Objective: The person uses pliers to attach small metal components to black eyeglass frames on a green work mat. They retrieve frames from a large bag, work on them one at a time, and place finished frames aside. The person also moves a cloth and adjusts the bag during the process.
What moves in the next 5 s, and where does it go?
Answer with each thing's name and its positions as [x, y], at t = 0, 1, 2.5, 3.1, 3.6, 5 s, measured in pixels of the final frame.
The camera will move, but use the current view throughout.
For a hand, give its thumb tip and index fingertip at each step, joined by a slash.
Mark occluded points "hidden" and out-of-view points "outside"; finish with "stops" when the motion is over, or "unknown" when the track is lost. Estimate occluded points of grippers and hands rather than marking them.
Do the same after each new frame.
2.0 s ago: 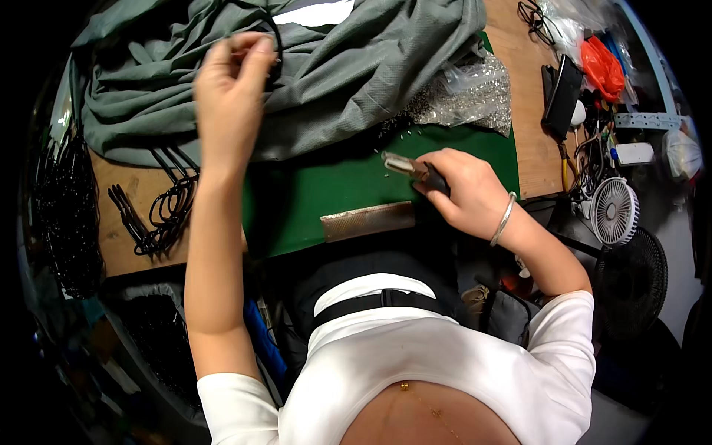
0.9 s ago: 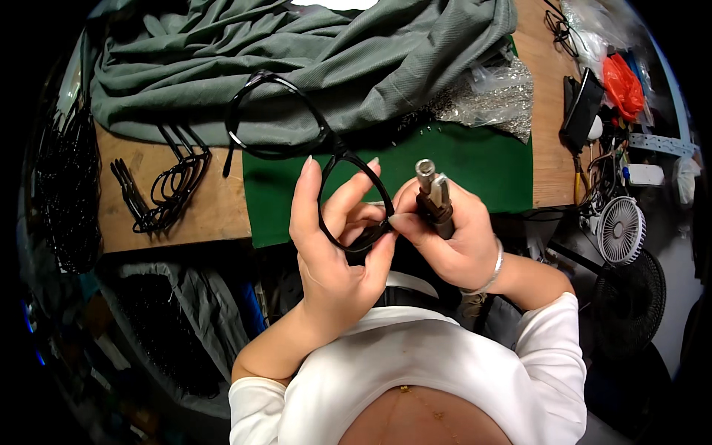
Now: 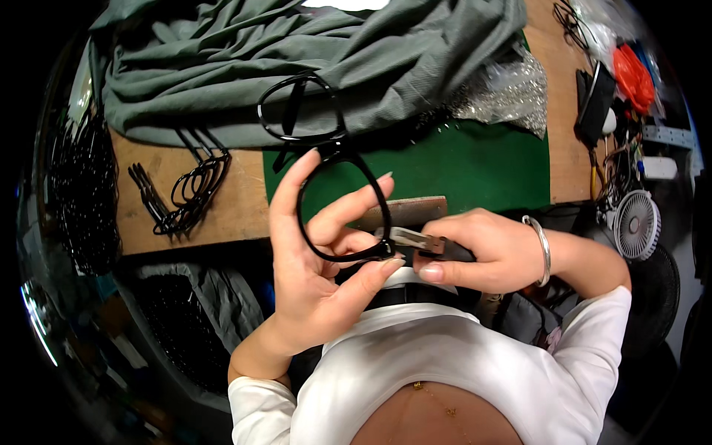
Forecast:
metal pliers: [428, 243] [438, 164] [438, 155] [427, 155] [428, 235] [416, 176]
black eyeglass frame: [332, 154] [341, 206] [386, 210] [377, 214] [364, 244] [171, 187]
left hand: [398, 263]/[304, 156] [376, 280]/[325, 218] [408, 252]/[396, 199] [404, 263]/[391, 205] [380, 296]/[385, 244] [201, 187]/[182, 168]
right hand: [427, 275]/[424, 259] [450, 181]/[447, 150] [405, 189]/[409, 192] [400, 194]/[397, 191] [424, 257]/[423, 237] [417, 194]/[418, 173]

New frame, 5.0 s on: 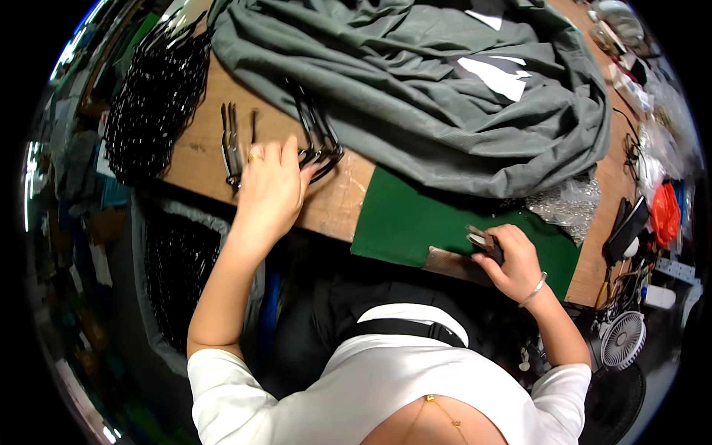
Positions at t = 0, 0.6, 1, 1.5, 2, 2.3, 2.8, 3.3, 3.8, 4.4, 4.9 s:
metal pliers: [485, 243] [493, 73] [474, 71] [568, 64] [488, 79] [486, 106] [496, 73] [545, 61] [457, 73] [151, 253] [205, 254]
white paper sheets: [495, 76] [495, 76] [472, 76] [537, 57] [480, 76] [489, 74] [477, 83] [512, 71] [388, 90] [140, 289] [153, 272]
left hand: [303, 167]/[292, 139] [376, 115]/[389, 66] [407, 104]/[409, 72] [414, 94]/[408, 65] [406, 107]/[402, 74] [406, 110]/[401, 78] [418, 114]/[410, 83] [425, 112]/[412, 82] [404, 141]/[332, 119] [144, 294]/[139, 298] [157, 283]/[154, 282]
right hand: [480, 258]/[488, 241] [494, 93]/[499, 78] [468, 83]/[487, 75] [547, 64]/[544, 62] [502, 90]/[496, 75] [502, 111]/[497, 93] [501, 82]/[502, 61] [534, 65]/[532, 59] [439, 95]/[446, 88] [150, 272]/[145, 250] [200, 270]/[209, 258]

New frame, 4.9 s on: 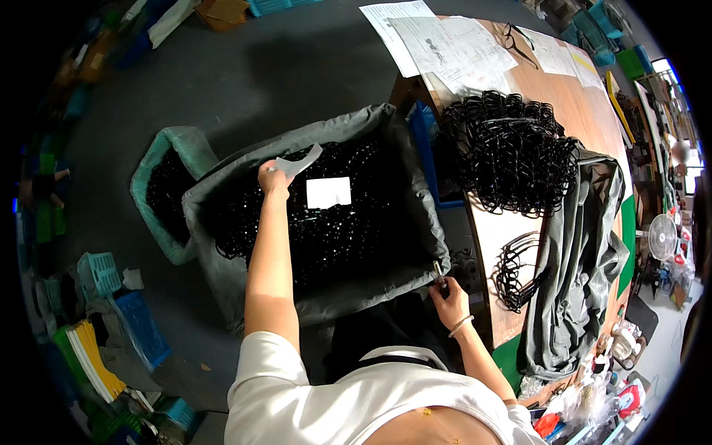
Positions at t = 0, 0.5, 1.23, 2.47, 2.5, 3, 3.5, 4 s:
metal pliers: [442, 280] [428, 288] [519, 332] [497, 339] [497, 339] [497, 339] hidden hidden
large grey-green cloth: [573, 267] [573, 267] [573, 267] [551, 269] [553, 269] [589, 331] [613, 326] [615, 301]
white paper sheets: [300, 164] [311, 149] [301, 154] stops
left hand: [281, 169]/[275, 160] [298, 150]/[275, 151] [417, 213]/[405, 188] [501, 299]/[506, 279] [499, 298]/[504, 279] [541, 297]/[546, 259] [610, 316]/[610, 293] [636, 306]/[635, 306]
right hand: [432, 288]/[438, 284] [421, 295]/[429, 291] [512, 334]/[520, 336] [590, 269]/[591, 265] [598, 275]/[599, 272] [620, 380]/[624, 374] [612, 347]/[627, 331] [579, 357]/[575, 352]

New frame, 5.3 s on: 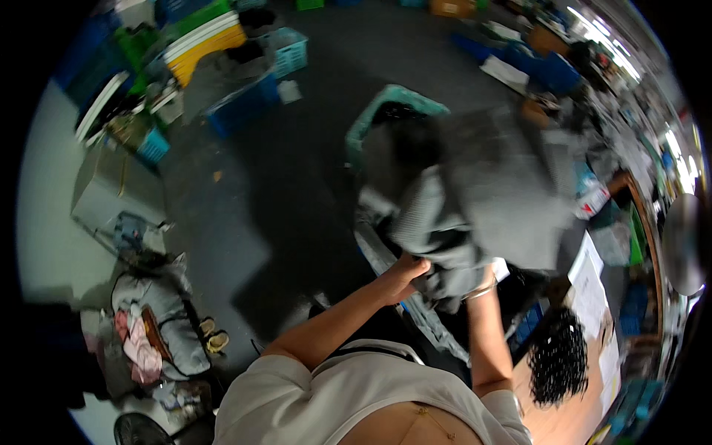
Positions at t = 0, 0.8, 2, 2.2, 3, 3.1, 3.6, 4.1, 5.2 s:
large grey-green cloth: [462, 206] [316, 208] [205, 97] [196, 89] [225, 56] stops
green plastic basket: [392, 117] [392, 117] [392, 117] [392, 117] [392, 117] [392, 117] [392, 117] [393, 133] [389, 135]
clear plastic bag of black eyeglass frames: [395, 117] [395, 117] [395, 117] [395, 117] [395, 117] [395, 117] [395, 117] [396, 134] [391, 139]
left hand: [426, 256]/[429, 240] [305, 251]/[316, 245] [199, 95]/[202, 98] [192, 83]/[193, 87] [293, 81]/[294, 86] [319, 73]/[322, 77] [323, 80]/[320, 81] [367, 116]/[364, 112] [352, 131]/[347, 129]
right hand: [482, 238]/[467, 228] [334, 242]/[334, 227] [321, 95]/[322, 100] [329, 90]/[330, 93] [301, 108]/[304, 115] [298, 130]/[298, 136] [333, 161]/[330, 162] [347, 159]/[341, 173] [422, 186]/[434, 188]

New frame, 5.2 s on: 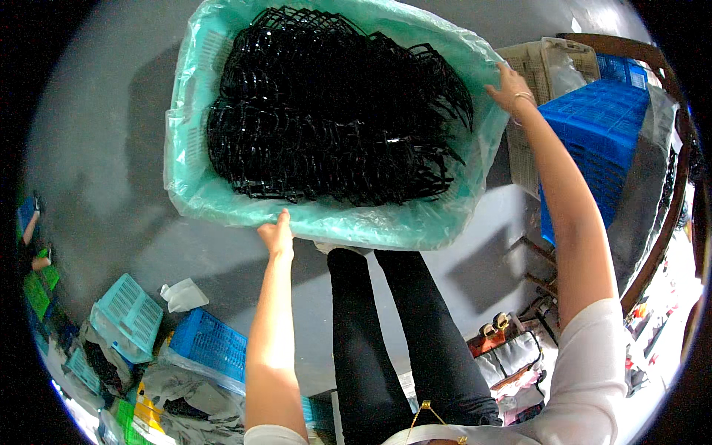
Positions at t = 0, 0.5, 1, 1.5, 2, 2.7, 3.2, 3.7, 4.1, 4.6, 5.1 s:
green plastic basket: [332, 122] [341, 136] [318, 152] [294, 176] [287, 197] stops
clear plastic bag of black eyeglass frames: [334, 113] [341, 126] [318, 142] [292, 174] [279, 192] [281, 191] [272, 201] [301, 185] [267, 215] [283, 220] [276, 217]
left hand: [283, 209]/[280, 223] [270, 215]/[267, 222] [218, 191]/[211, 183] [296, 352]/[286, 345] [314, 335]/[324, 332] [335, 321]/[342, 305] [348, 301]/[350, 286] [321, 355]/[322, 350] [366, 266]/[361, 266] [214, 332]/[227, 324] [248, 281]/[248, 278]
right hand: [490, 87]/[498, 65] [485, 79]/[499, 75] [466, 184]/[477, 188] [342, 327]/[346, 319] [430, 101]/[433, 105] [436, 66]/[431, 69] [313, 221]/[326, 214] [254, 19]/[285, 12] [173, 44]/[173, 50] [325, 157]/[326, 139] [348, 138]/[339, 139]

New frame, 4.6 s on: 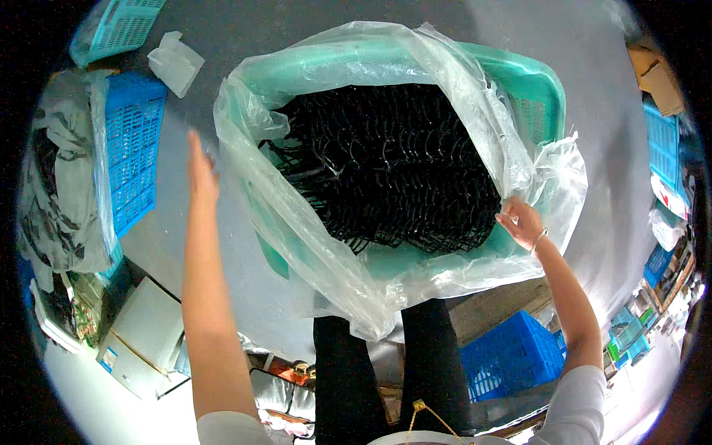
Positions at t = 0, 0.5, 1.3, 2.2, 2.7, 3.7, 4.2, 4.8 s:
clear plastic bag of black eyeglass frames: [392, 172] [410, 174] [416, 196] [416, 189] [413, 186] [415, 212] [508, 418] outside
left hand: [192, 141]/[201, 146] [338, 176]/[333, 170] [296, 227]/[285, 235] [316, 253]/[317, 248] [342, 260]/[341, 255] [256, 290]/[261, 262] outside/[388, 426] outside
right hand: [498, 218]/[508, 211] [504, 222]/[502, 215] [473, 266]/[477, 256] [499, 202]/[505, 201] [497, 192]/[490, 194] [551, 259]/[534, 250] unknown

